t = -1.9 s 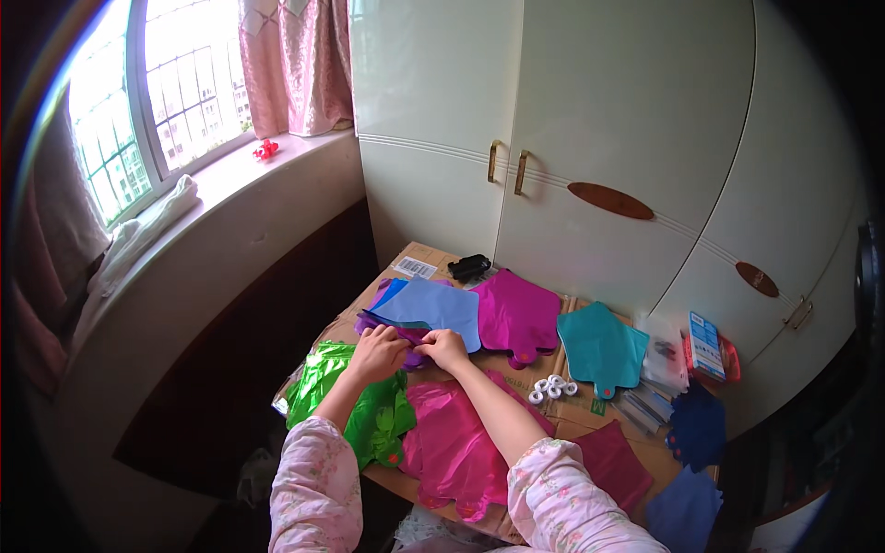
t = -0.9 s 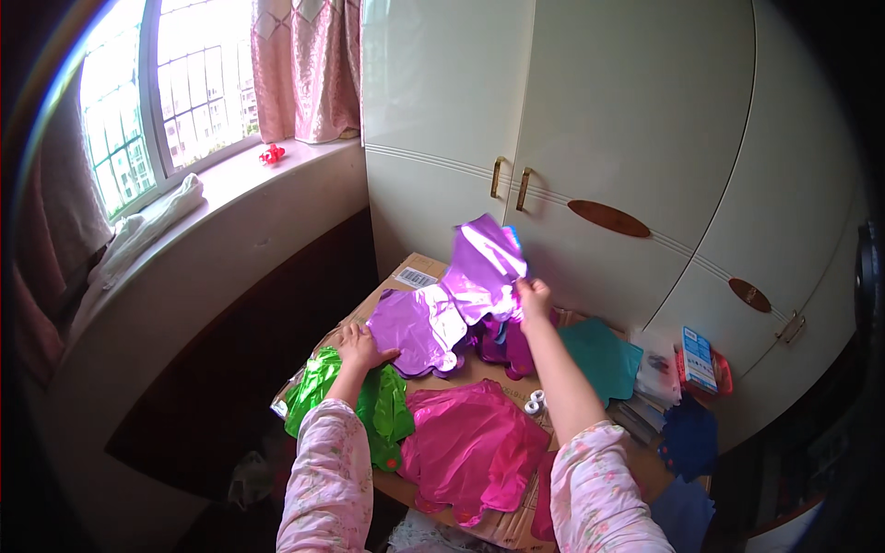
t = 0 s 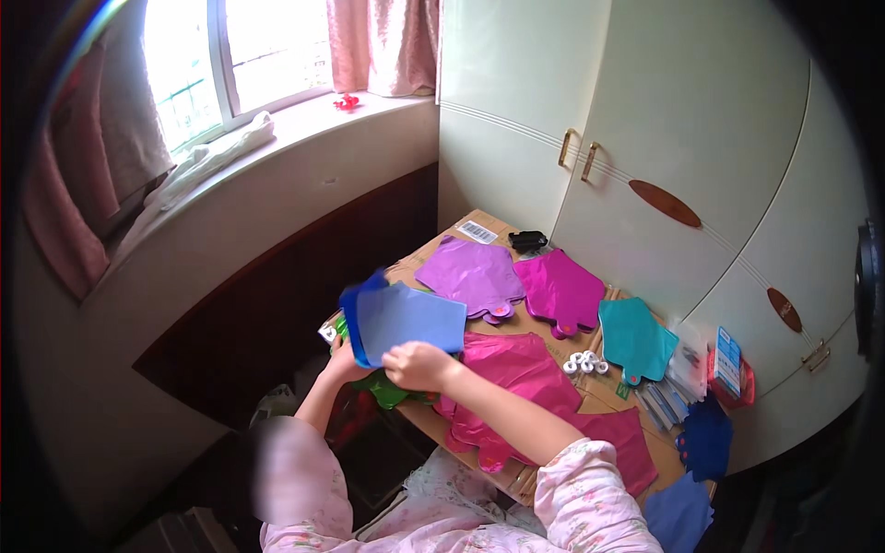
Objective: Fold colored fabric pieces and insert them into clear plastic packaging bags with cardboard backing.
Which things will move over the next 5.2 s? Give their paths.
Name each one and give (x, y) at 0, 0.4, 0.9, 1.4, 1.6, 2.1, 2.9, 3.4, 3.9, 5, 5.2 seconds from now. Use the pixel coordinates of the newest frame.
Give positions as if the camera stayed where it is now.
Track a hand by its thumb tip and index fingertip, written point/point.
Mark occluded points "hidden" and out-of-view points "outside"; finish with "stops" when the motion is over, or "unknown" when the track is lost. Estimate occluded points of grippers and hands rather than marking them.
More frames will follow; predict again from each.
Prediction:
stack of star-shaped foil sheets with light blue top: (405, 322) (404, 340) (402, 336) (399, 334) (400, 333) (400, 332) (400, 332) (399, 330) (426, 318) (655, 430) (610, 470)
shiny green star-shaped foil sheet: (380, 386) (380, 386) (380, 386) (380, 386) (380, 386) (380, 386) (389, 384) (377, 368) (396, 329) (600, 426) (631, 438)
left hand: (382, 364)/(378, 337) (379, 357)/(376, 336) (372, 351)/(373, 330) (371, 396)/(377, 388) (381, 395)/(380, 390) (345, 354)/(340, 350) (377, 382)/(374, 382) (358, 366)/(339, 361) (385, 373)/(348, 335) (557, 462)/(567, 428) (565, 471)/(571, 461)
right hand: (397, 370)/(403, 371) (404, 403)/(407, 398) (402, 391)/(402, 389) (399, 381)/(398, 378) (396, 383)/(400, 376) (393, 384)/(403, 376) (394, 385)/(403, 378) (395, 377)/(401, 375) (416, 342)/(418, 340) (611, 486)/(617, 475) (560, 513)/(563, 511)

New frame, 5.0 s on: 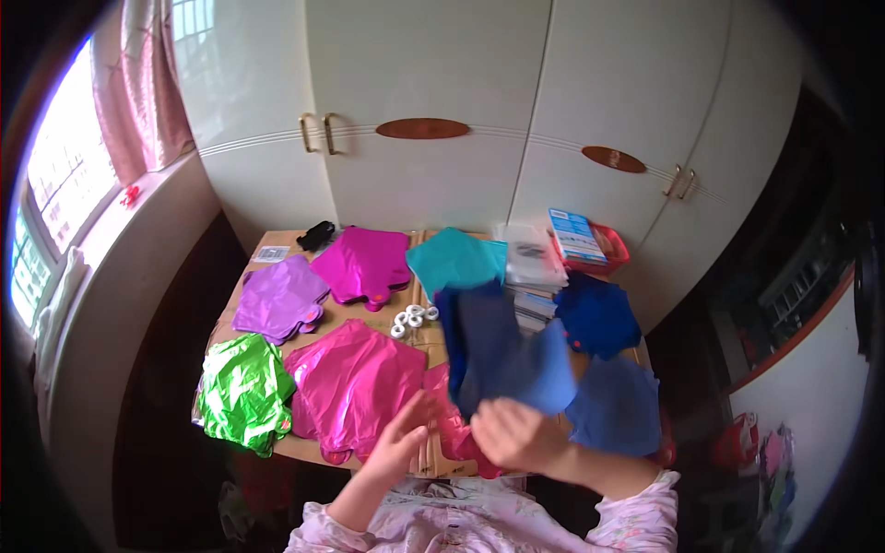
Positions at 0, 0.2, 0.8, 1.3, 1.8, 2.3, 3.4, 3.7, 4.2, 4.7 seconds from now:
stack of star-shaped foil sheets with light blue top: (501, 353) (498, 405) (487, 401) (478, 411) (472, 428) (477, 435) (480, 429) (480, 430) (484, 411) (483, 395)
shiny green star-shaped foil sheet: (395, 392) (440, 387) (446, 384) (426, 398) hidden hidden hidden hidden hidden hidden
left hand: (426, 429)/(423, 391) (452, 429)/(456, 416) (440, 429)/(437, 399) (461, 488)/(469, 484) (468, 492)/(475, 499) (469, 489)/(480, 501) (474, 482)/(484, 492) (479, 482)/(486, 491) (488, 463)/(495, 472) (484, 448)/(492, 455)
right hand: (490, 428)/(485, 416) (473, 469)/(475, 466) (511, 420)/(518, 395) (501, 379)/(506, 355) (495, 382)/(501, 363) (476, 359)/(487, 369) (480, 360)/(487, 364) (482, 359)/(485, 359) (489, 341)/(491, 343) (471, 385)/(472, 371)

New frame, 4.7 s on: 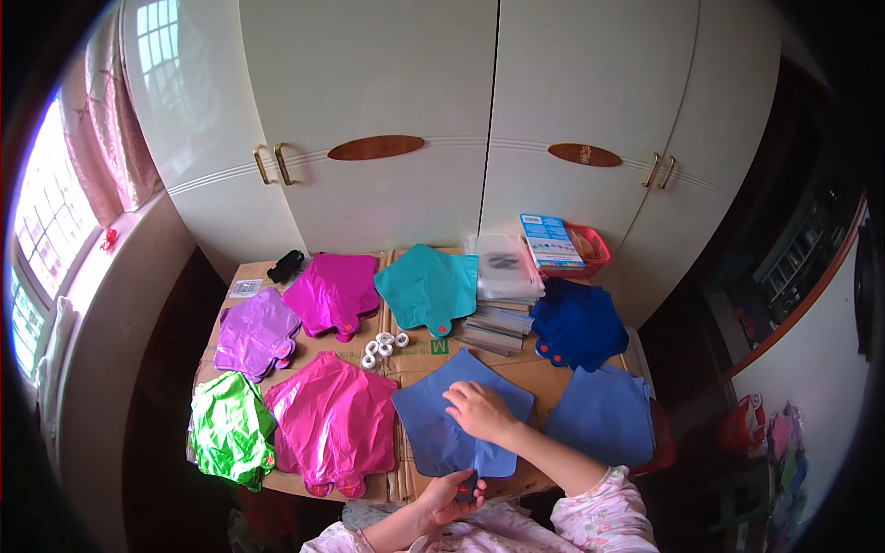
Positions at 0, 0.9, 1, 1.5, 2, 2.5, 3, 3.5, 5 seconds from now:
stack of star-shaped foil sheets with light blue top: (463, 418) (466, 422) (468, 422) (476, 422) (470, 422) (473, 422) stops
pink star-shaped foil sheet: hidden hidden hidden (443, 396) (439, 393) (434, 391) (442, 404) (446, 412) (451, 431)
left hand: (469, 470)/(477, 477) (426, 425)/(417, 421) (421, 417)/(411, 417) (449, 423)/(437, 420) (424, 427)/(412, 424) (436, 416)/(428, 411) (451, 421)/(448, 409) (457, 420)/(455, 408) (442, 434)/(448, 390)
right hand: (449, 409)/(450, 395) (450, 419)/(445, 392) (449, 420)/(443, 392) (452, 424)/(447, 396) (446, 423)/(441, 393) (448, 427)/(440, 392) (454, 411)/(445, 386) (460, 400)/(461, 390) (465, 402)/(469, 385)

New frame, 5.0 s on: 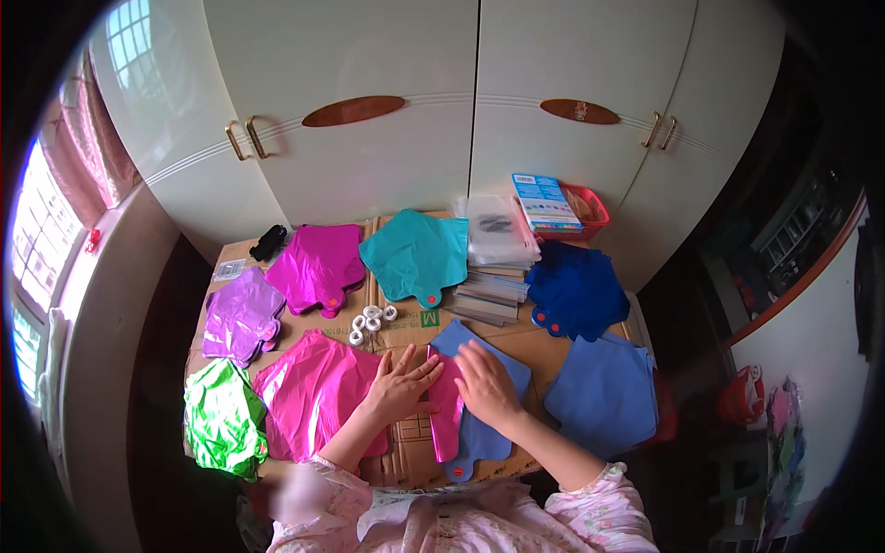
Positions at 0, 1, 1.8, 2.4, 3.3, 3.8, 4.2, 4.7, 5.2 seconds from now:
stack of star-shaped foil sheets with light blue top: (476, 398) (475, 398) (474, 402) (471, 402) (472, 399) (472, 400) (472, 401) (472, 400) (458, 402)
left hand: (436, 411)/(441, 364) (433, 430)/(438, 372) (440, 445)/(430, 369) (448, 454)/(441, 382) (461, 447)/(458, 384) (461, 438)/(461, 385) (460, 449)/(468, 389) (460, 448)/(464, 382) (460, 447)/(454, 378)
right hand: (458, 377)/(462, 359) (451, 421)/(455, 376) (460, 462)/(454, 383) unknown

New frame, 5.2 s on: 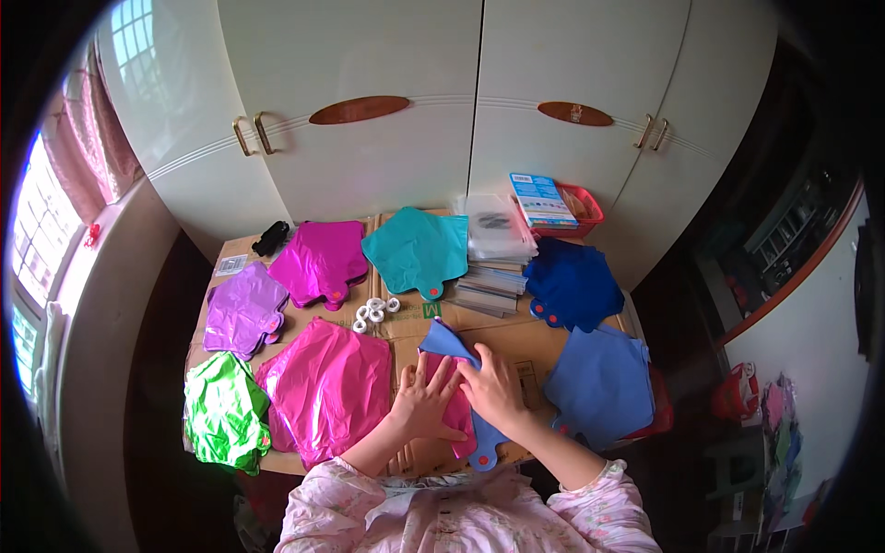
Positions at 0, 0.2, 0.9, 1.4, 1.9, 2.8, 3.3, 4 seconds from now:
pink star-shaped foil sheet: (452, 406) (452, 407) (452, 406) (451, 400) (451, 399) (456, 388) stops
right hand: (462, 386)/(463, 364) (457, 393)/(461, 369) (461, 395)/(464, 366) (494, 367)/(511, 349) (499, 398)/(514, 383) (461, 407)/(458, 382) (457, 409)/(454, 387) (454, 412)/(451, 390)

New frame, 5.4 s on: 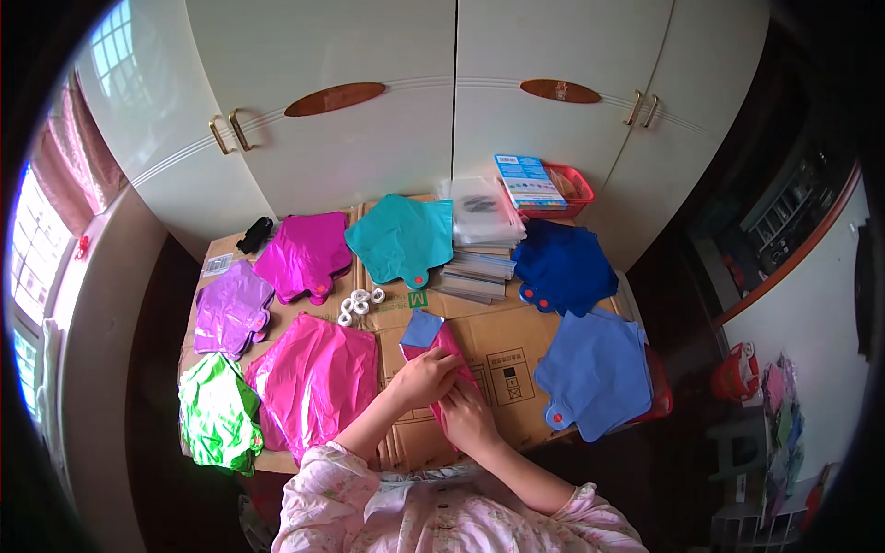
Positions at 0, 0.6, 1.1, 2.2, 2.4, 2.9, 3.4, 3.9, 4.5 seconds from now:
left hand: (454, 375)/(461, 363) (452, 363)/(456, 344) (453, 362)/(442, 320) (455, 369)/(444, 317) (456, 369)/(444, 318) (455, 396)/(476, 377) (441, 357)/(447, 326) (416, 356)/(391, 322) (434, 392)/(417, 387)
right hand: (443, 406)/(440, 387) (442, 406)/(437, 386) (444, 414)/(438, 388) (498, 427)/(480, 406) (473, 418)/(472, 412) (467, 417)/(461, 395) (469, 416)/(459, 394) (462, 417)/(450, 393) (462, 419)/(448, 403)

